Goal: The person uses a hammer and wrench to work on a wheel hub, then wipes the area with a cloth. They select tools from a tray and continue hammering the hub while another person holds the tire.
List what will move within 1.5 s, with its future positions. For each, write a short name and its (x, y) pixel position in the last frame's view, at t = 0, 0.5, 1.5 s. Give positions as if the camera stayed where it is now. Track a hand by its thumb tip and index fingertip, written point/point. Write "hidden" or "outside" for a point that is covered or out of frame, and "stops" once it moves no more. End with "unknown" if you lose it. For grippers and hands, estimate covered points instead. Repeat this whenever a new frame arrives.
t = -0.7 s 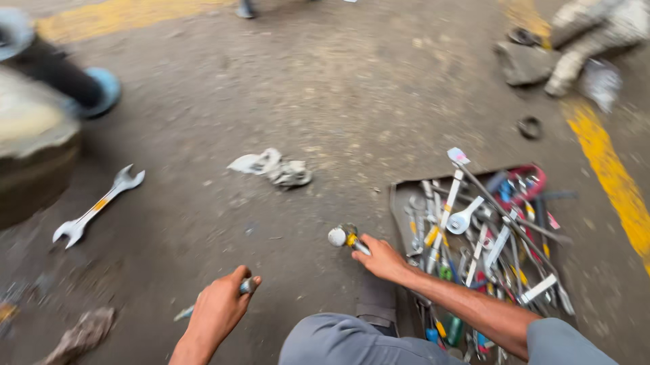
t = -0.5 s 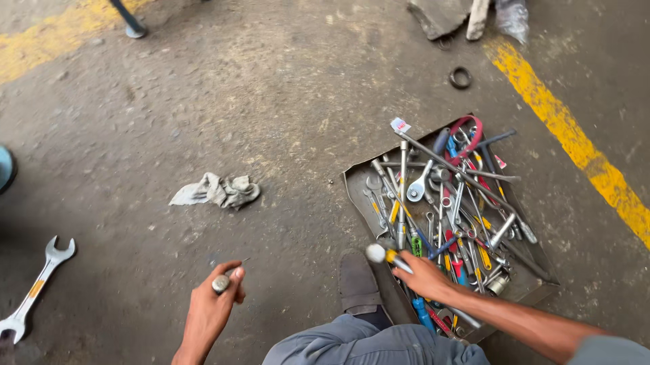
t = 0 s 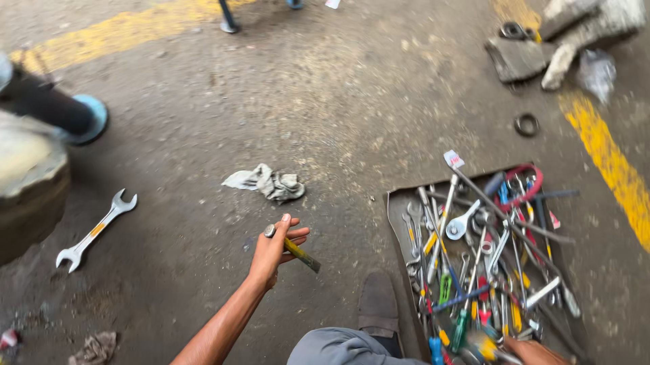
small hammer with yellow neck and metal handle: (389, 175) (386, 102) (319, 65)
yellow steel chisel: (292, 248) (200, 309) outside
dirty white cloth: (266, 182) (266, 182) (204, 305)
left hand: (283, 219)/(295, 222) (212, 289)/(218, 299) outside

